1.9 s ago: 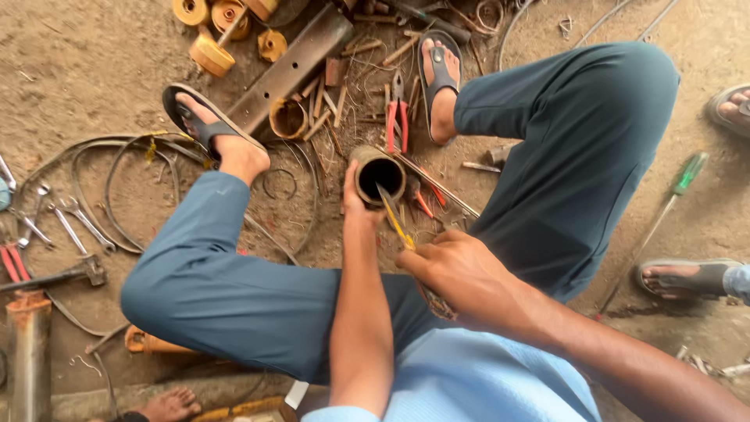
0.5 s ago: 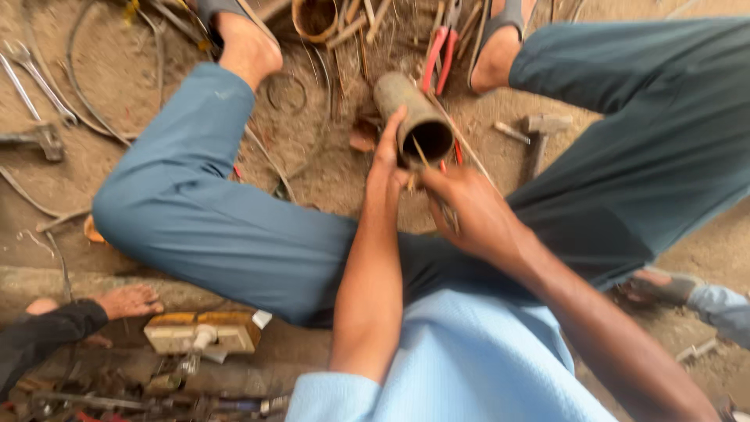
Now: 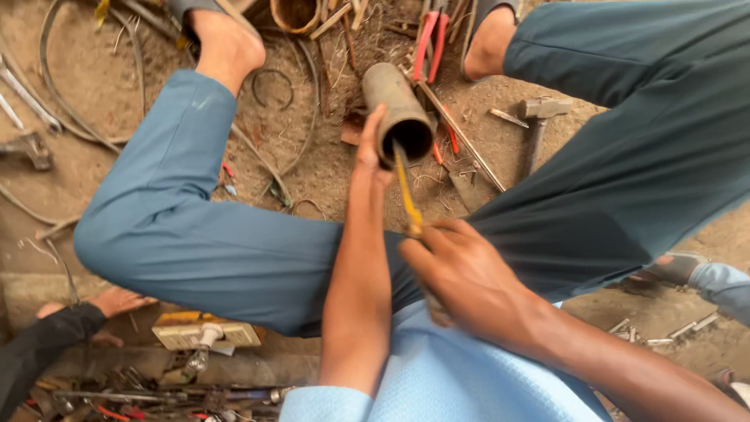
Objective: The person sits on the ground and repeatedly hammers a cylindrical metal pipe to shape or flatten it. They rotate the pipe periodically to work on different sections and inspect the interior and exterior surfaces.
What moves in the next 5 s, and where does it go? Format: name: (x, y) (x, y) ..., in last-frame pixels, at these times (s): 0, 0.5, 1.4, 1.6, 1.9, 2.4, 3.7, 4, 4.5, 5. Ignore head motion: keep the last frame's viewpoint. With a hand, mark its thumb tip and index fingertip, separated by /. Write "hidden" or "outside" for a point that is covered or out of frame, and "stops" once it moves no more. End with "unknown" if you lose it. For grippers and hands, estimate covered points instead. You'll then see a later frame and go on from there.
cylindrical steel pipe: (396, 115) (401, 107) (412, 124) (413, 122) (418, 122) (413, 121) (402, 113) (382, 113) (408, 106) (389, 105)
long flat blade with yellow patch and dark handle: (415, 223) (416, 218) (477, 237) (475, 212) (462, 208) (440, 217) (430, 190) (389, 186) (464, 187) (464, 185)
left hand: (379, 107)/(399, 113) (382, 99)/(405, 95) (397, 113)/(414, 119) (402, 113)/(428, 115) (405, 111)/(425, 118) (398, 107)/(425, 107) (395, 104)/(418, 109) (357, 88)/(387, 87) (393, 96)/(423, 96) (361, 96)/(400, 89)
right hand: (429, 287)/(418, 257) (429, 272)/(410, 246) (487, 277)/(473, 257) (486, 248)/(476, 234) (475, 240)/(465, 227) (447, 258)/(438, 244) (417, 216)/(417, 196) (379, 231)/(396, 230) (529, 202)/(529, 223) (552, 208)/(525, 226)

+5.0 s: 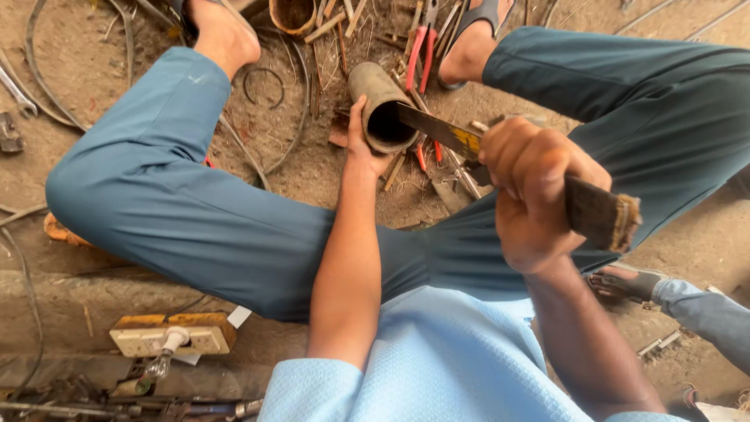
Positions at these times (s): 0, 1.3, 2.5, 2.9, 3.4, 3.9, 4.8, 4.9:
cylindrical steel pipe: (383, 107) (396, 125) (402, 151) (376, 142) (387, 114) (384, 105) (379, 92) (378, 90)
long flat blade with yellow patch and dark handle: (480, 149) (510, 185) hidden hidden hidden hidden (493, 228) (493, 228)
heavy hammer with steel handle: (516, 157) (516, 157) hidden hidden hidden hidden (510, 143) (507, 141)
left hand: (359, 94)/(394, 95) (371, 117)/(400, 115) (372, 138)/(391, 139) (359, 133)/(381, 135) (389, 81)/(347, 55) (388, 134)/(357, 81) (354, 143)/(334, 103) (355, 137)/(337, 97)
right hand: (562, 161)/(527, 193) (570, 78)/(550, 121) (538, 186)/(547, 187) (619, 174)/(609, 181) (623, 136)/(618, 129) (541, 178)/(533, 185) (498, 131)/(511, 131) (499, 131)/(507, 133)

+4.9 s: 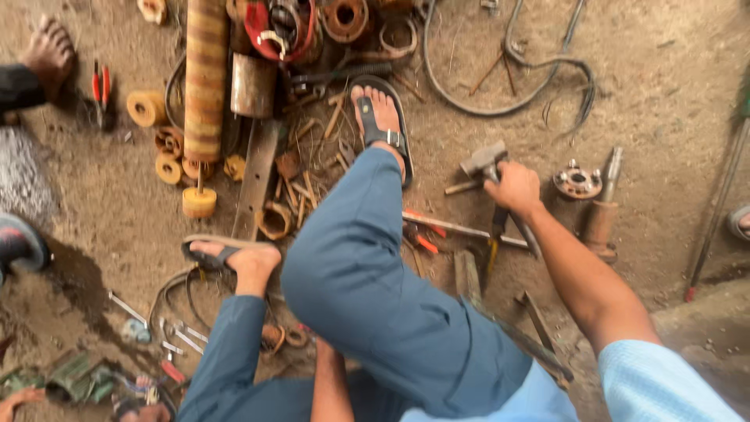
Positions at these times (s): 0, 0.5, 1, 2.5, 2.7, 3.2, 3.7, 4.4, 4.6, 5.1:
cylindrical steel pipe: (335, 256) (334, 250) hidden (391, 190) (392, 192) (379, 178) (371, 173) (369, 176) (371, 178) (375, 181)
heavy hammer with steel handle: (500, 188) (543, 207) hidden (501, 169) (543, 171) (485, 187) (473, 137) (528, 116) (439, 181) (570, 109)
left hand: (342, 295)/(314, 278) (354, 265)/(307, 249) (357, 253)/(334, 233) (393, 217)/(350, 187) (393, 208)/(346, 190) (344, 197)/(340, 194) (342, 196)/(340, 194) (343, 194)/(342, 193) (344, 197)/(342, 194) (361, 197)/(358, 190)
right hand: (490, 182)/(503, 175) (504, 206)/(543, 202) (595, 301)/(596, 299) (505, 149)/(488, 170) (576, 147)/(537, 153) (478, 180)/(474, 197) (458, 148)/(449, 149) (519, 113)/(498, 133) (418, 173)/(427, 181) (513, 124)/(497, 132)

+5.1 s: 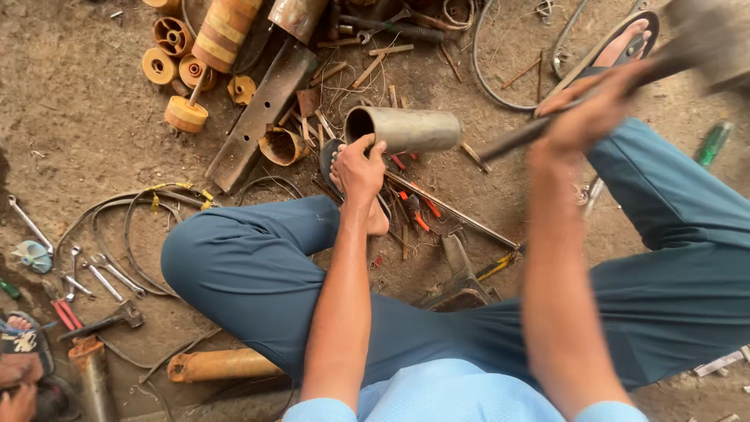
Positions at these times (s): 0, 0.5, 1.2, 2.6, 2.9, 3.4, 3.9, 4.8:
cylindrical steel pipe: (402, 130) (398, 128) (403, 133) (405, 139) (394, 143) (387, 142) (390, 146) (366, 151)
heavy hammer with steel handle: (627, 82) (567, 124) (564, 137) (461, 179) (597, 130) (473, 162) (483, 154) (439, 171)
left hand: (385, 144)/(380, 137) (379, 141)/(371, 126) (375, 140)/(368, 137) (396, 145)/(387, 144) (392, 142)/(380, 140) (343, 131)/(341, 132) (362, 131)/(364, 135) (329, 139)/(327, 148)
right hand: (575, 86)/(550, 95) (586, 108)/(564, 131) (566, 116)/(554, 135) (458, 166)/(454, 176) (619, 105)/(599, 112) (454, 169)/(459, 165) (465, 142)/(484, 139) (423, 184)/(429, 180)

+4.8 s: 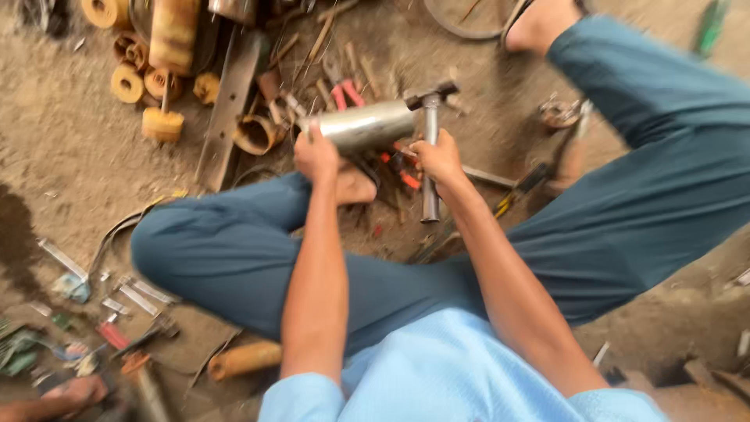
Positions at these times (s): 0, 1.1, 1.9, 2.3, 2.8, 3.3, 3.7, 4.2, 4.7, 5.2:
cylindrical steel pipe: (357, 127) (370, 118) (369, 125) (369, 124) (389, 128) (384, 125) (404, 104) (411, 96) (397, 93) (379, 100)
heavy hammer with steel handle: (431, 132) (582, 62) (578, 75) (418, 140) (563, 85) (476, 115) (518, 114) (501, 114) (589, 67) (497, 76)
left hand: (318, 121)/(320, 131) (355, 101)/(350, 112) (352, 112)/(347, 129) (353, 112)/(350, 124) (383, 114)/(370, 130) (366, 115)/(349, 117) (391, 110)/(381, 108) (412, 117)/(403, 99) (397, 96)/(393, 97) (358, 112)/(347, 108)
right hand: (416, 149)/(423, 144) (576, 7)/(581, 23) (592, 26)/(575, 53) (406, 137)/(419, 136) (556, 23)/(553, 51) (454, 133)/(461, 128) (489, 129)/(499, 126) (475, 129)/(483, 126) (583, 22)/(583, 31) (468, 105)/(480, 94)

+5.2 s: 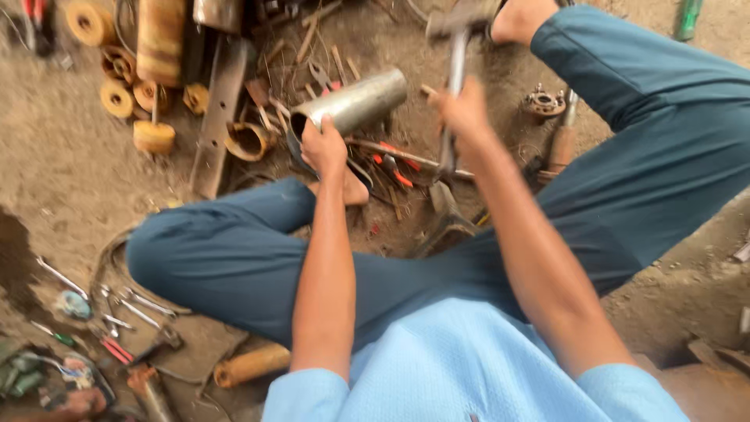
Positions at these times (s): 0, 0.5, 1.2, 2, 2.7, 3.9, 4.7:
cylindrical steel pipe: (349, 105) (356, 106) (348, 104) (357, 103) (357, 116) (366, 118) (358, 122)
heavy hammer with steel handle: (457, 68) (433, 72) (492, 46) (563, 22) (582, 17) (562, 32) (561, 28)
left hand: (329, 119)/(319, 117) (332, 115)/(316, 113) (322, 113)/(316, 105) (339, 107)/(332, 92) (329, 112)/(328, 112) (349, 105)/(346, 118) (348, 111)/(342, 126)
right hand: (434, 99)/(444, 87) (409, 98)/(439, 72) outside outside (536, 3)/outside (475, 74)/(522, 45) (527, 24)/outside

